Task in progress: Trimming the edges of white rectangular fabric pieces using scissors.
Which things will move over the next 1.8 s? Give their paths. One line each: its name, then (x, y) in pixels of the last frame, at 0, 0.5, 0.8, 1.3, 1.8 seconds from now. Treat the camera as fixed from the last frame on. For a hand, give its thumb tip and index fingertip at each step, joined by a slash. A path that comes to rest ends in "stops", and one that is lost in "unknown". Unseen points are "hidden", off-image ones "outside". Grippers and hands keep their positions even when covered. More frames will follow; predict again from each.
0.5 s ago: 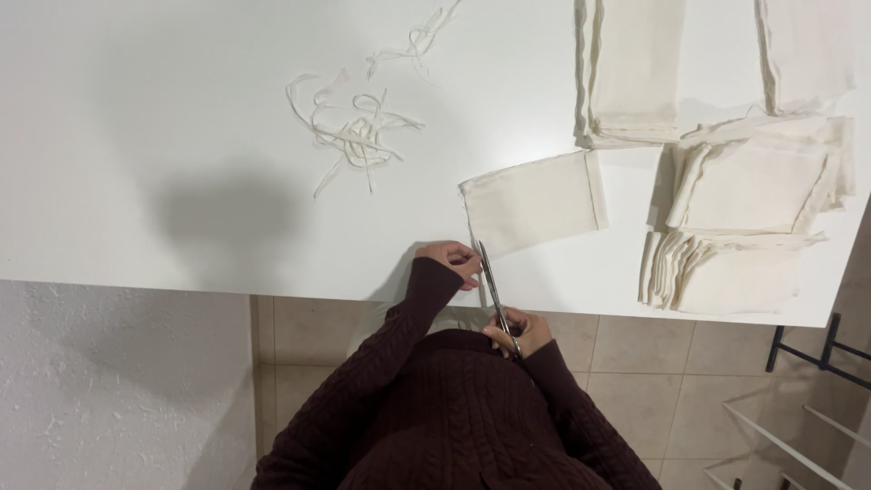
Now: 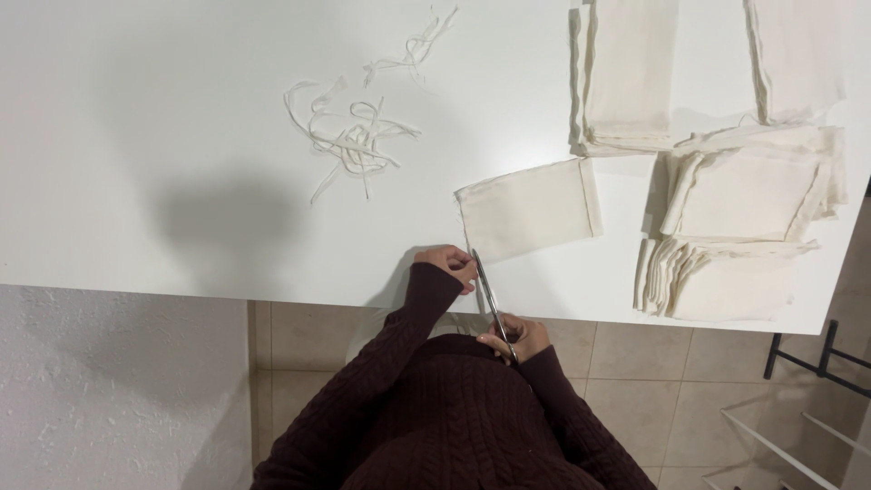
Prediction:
metal scissors: (491, 308) (490, 294) (490, 291) (488, 277) (486, 260)
left hand: (474, 268)/(469, 269) (476, 267)/(472, 266) (471, 260)/(467, 260) (469, 250)/(467, 252) (469, 248)/(468, 251)
right hand: (482, 341)/(492, 340) (478, 321)/(485, 324) (479, 321)/(489, 325) (475, 305)/(483, 308) (475, 287)/(484, 291)

